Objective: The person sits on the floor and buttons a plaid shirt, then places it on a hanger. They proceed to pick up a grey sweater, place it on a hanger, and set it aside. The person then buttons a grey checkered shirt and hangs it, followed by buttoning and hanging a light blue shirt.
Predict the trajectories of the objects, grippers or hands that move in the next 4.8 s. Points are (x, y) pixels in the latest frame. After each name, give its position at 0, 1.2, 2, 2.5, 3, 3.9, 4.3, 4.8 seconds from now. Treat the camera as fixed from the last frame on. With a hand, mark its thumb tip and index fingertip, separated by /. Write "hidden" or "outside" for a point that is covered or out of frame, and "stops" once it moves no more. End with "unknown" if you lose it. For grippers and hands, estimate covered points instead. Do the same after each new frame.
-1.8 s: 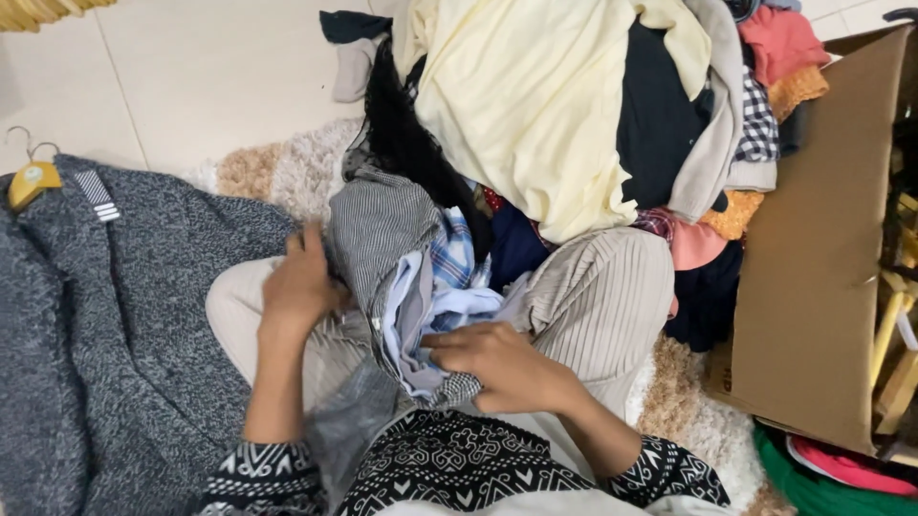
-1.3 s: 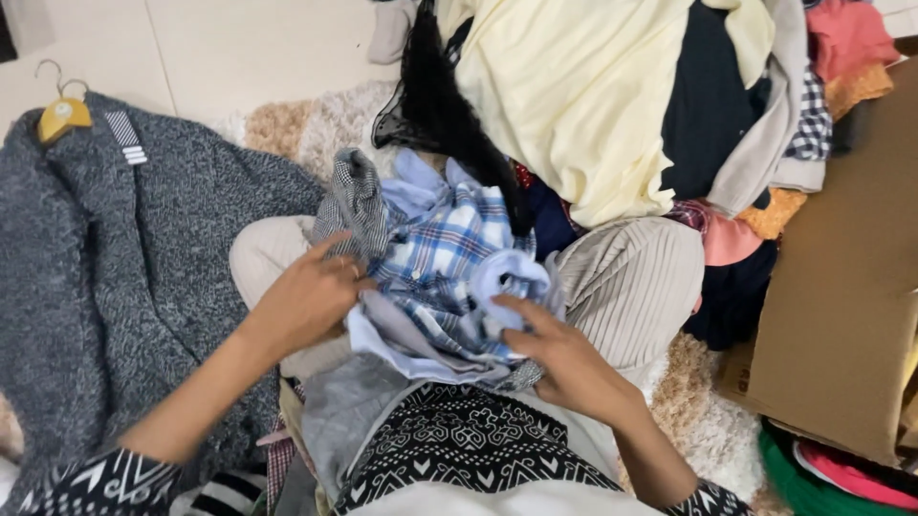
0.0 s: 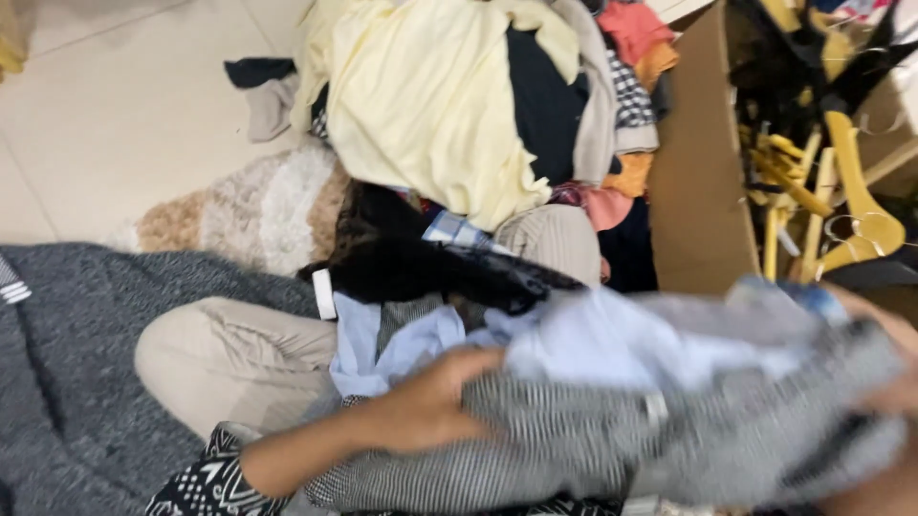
grey checkered shirt: (617, 437) (461, 167) (458, 170) (478, 176) (473, 182) (487, 241) (489, 231) (486, 232)
light blue button-up shirt: (602, 344) (477, 56) stops
blue plaid shirt: (466, 234) hidden hidden hidden hidden (589, 36) stops
plain grey top: (732, 318) (638, 93) stops
black lace garment: (430, 272) (444, 316) (444, 316) (444, 316) (444, 316) hidden hidden hidden
left hand: (504, 427)/(537, 365) (386, 227)/(365, 209) (305, 229)/(304, 223) (350, 253)/(366, 256) (304, 253)/(328, 249) (310, 315)/(291, 298) (462, 175)/(469, 146) (485, 123)/(479, 127)

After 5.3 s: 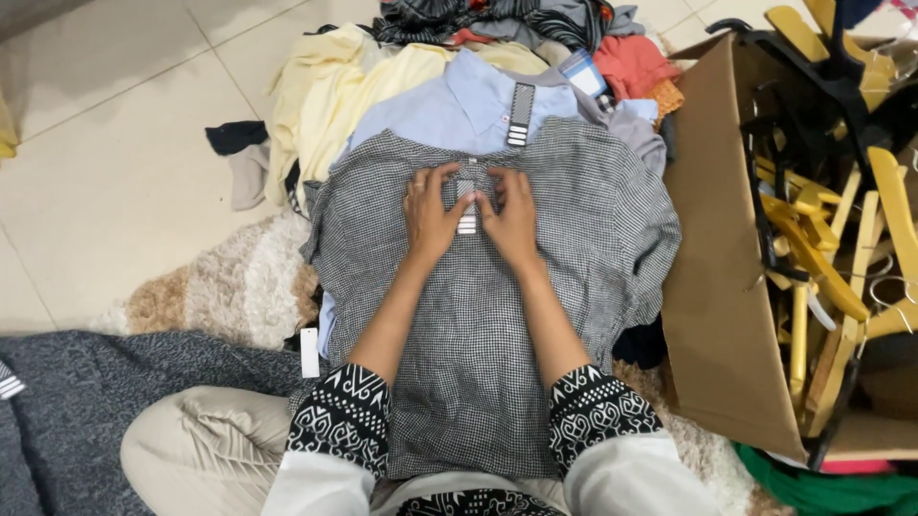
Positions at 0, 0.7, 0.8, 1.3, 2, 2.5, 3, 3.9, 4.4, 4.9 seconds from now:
grey checkered shirt: (473, 301) (482, 273) (482, 273) (482, 273) (482, 273) (482, 273) (482, 273) (483, 310) (482, 330) (470, 330)
black plastic hanger: hidden hidden hidden (831, 408) (863, 433) (831, 376) (692, 399) (582, 226) (481, 209) (420, 234)
left hand: (472, 196)/(457, 169) (552, 341)/(543, 302) (577, 339)/(582, 314) (806, 421)/(830, 420) (801, 390)/(820, 384) (769, 406)/(785, 370) (601, 401)/(638, 380) (405, 199)/(388, 183) (424, 250)/(412, 191) (420, 241)/(412, 225)
right hand: (479, 196)/(490, 172) (568, 312)/(568, 303) (618, 328)/(615, 320) (851, 381)/(846, 389) (864, 428)/(842, 435) (732, 412)/(728, 408) (698, 400)/(725, 375) (601, 241)/(614, 232) (489, 216)/(492, 203) (432, 236)/(433, 227)

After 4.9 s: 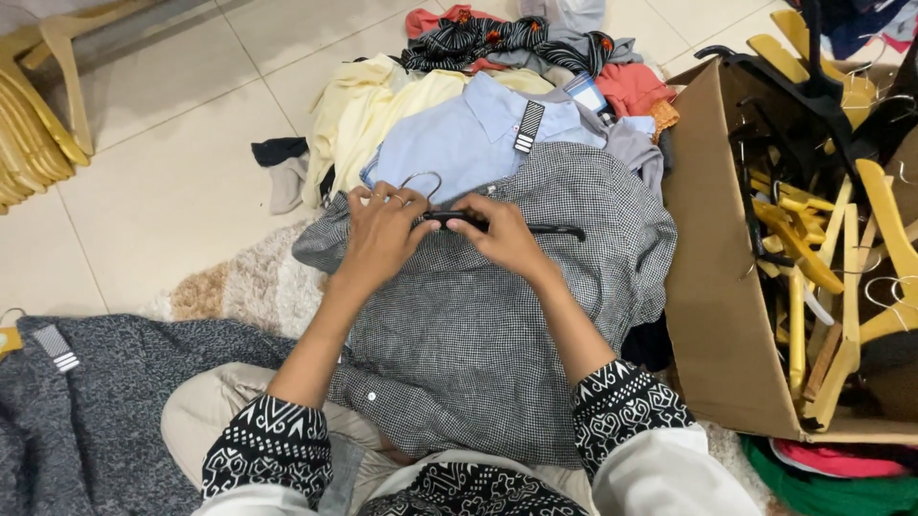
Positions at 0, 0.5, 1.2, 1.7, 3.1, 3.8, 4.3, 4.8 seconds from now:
grey checkered shirt: (480, 315) (480, 318) (481, 319) (482, 325) (482, 298) (467, 309) (452, 289) (458, 279)
black plastic hanger: (438, 218) (402, 230) (390, 201) (461, 181) (478, 105) (452, 116) (479, 95) (449, 81)
left hand: (437, 224)/(430, 212) (416, 233)/(410, 237) (399, 208)/(396, 213) (452, 189)/(446, 186) (386, 158)/(381, 155) (367, 165)/(354, 175) (300, 232)/(282, 198) (273, 336)/(292, 311)
right hand: (448, 217)/(448, 211) (539, 184)/(539, 179) (587, 161)/(592, 155) (522, 196)/(524, 180) (513, 192)/(522, 203) (569, 141)/(585, 109) (568, 121)/(572, 123) (554, 118)/(559, 125)

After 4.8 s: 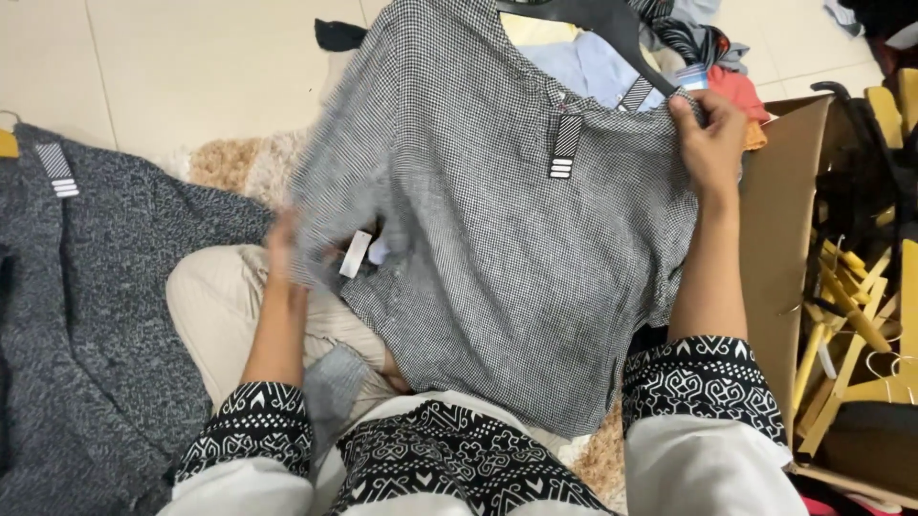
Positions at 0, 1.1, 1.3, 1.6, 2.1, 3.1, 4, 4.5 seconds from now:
grey checkered shirt: (509, 229) (397, 236) (311, 247) (112, 329) outside outside outside (145, 230)
black plastic hanger: (595, 14) (423, 5) (304, 12) (112, 56) outside outside stops
left hand: (306, 229)/(330, 210) (161, 308)/(173, 291) (84, 374)/(89, 368) outside outside outside outside (76, 376)/(33, 366)
right hand: (675, 95)/(675, 104) (528, 71)/(531, 74) (430, 62)/(435, 64) (254, 81)/(271, 84) outside/(5, 159) (165, 449)/(122, 418) (152, 477)/(158, 472) (206, 413)/(176, 397)

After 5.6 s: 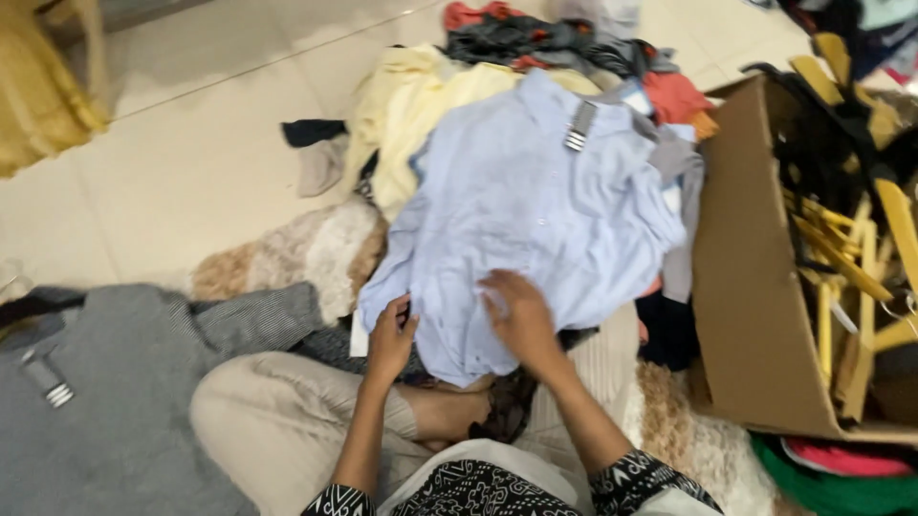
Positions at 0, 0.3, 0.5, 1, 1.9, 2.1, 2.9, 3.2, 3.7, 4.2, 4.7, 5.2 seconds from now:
light blue button-up shirt: (516, 229) (531, 232) (537, 227) (536, 225) (536, 254) (531, 254) (539, 300) (541, 293) (541, 281) stops
left hand: (415, 312)/(409, 296) (431, 312)/(413, 308) (429, 305)/(406, 302) (401, 301)/(398, 300) (405, 324)/(402, 322) (406, 345)/(405, 336) (402, 374)/(392, 366) (520, 243)/(526, 235) (546, 189)/(541, 178) (547, 185)/(542, 182) (545, 186)/(534, 189) (545, 190)/(534, 190)
right hand: (485, 299)/(479, 285) (613, 274)/(651, 257) (633, 263)/(653, 262) (655, 285)/(657, 285) (638, 354)/(633, 347) (632, 370)/(619, 356) (657, 349)/(689, 320) (569, 210)/(572, 190) (562, 194)/(562, 184) (559, 185)/(557, 174) (551, 192)/(558, 183) (563, 178)/(565, 187)

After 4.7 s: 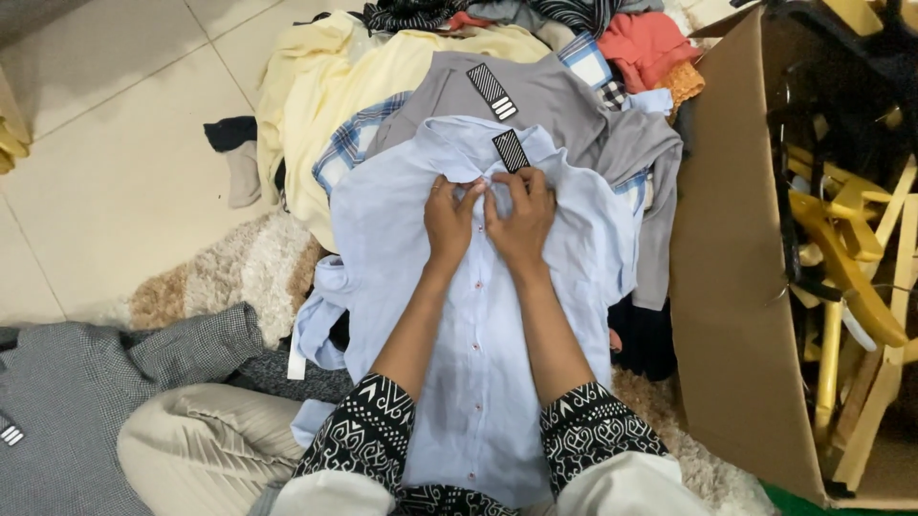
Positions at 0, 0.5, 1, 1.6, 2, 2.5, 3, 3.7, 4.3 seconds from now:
left hand: (485, 181)/(473, 184) (485, 186)/(475, 185) (476, 185)/(463, 183) (479, 180)/(471, 179) (471, 184)/(451, 167) (483, 237)/(478, 230) (482, 235)/(477, 235) (472, 223)/(471, 230) (463, 253)/(465, 249)
right hand: (489, 190)/(494, 180) (500, 174)/(502, 184) (486, 183)/(488, 185) (482, 194)/(485, 197) (505, 198)/(504, 197) (489, 228)/(490, 229) (490, 227)/(491, 229) (484, 268)/(480, 257) (482, 289)/(487, 290)

